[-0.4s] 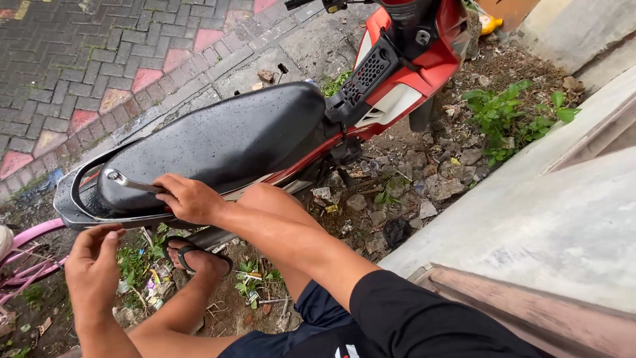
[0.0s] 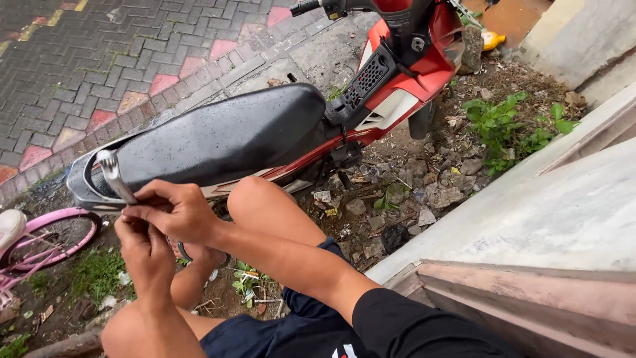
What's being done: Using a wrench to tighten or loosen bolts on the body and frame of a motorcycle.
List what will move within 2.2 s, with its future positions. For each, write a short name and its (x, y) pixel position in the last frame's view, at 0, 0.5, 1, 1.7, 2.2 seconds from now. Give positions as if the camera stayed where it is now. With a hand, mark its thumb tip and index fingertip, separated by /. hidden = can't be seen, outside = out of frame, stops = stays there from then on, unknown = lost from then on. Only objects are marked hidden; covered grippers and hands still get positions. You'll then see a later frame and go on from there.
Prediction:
silver offset ring wrench: (121, 189) (63, 207) (199, 176) (225, 189) (179, 196)
left hand: (149, 217)/(141, 215) (108, 219)/(140, 225) (214, 190)/(229, 204) (232, 220)/(239, 207) (184, 206)/(203, 217)
right hand: (131, 213)/(133, 203) (247, 172)/(245, 174) (286, 168)/(277, 162) (217, 203)/(209, 190) (193, 230)/(185, 199)

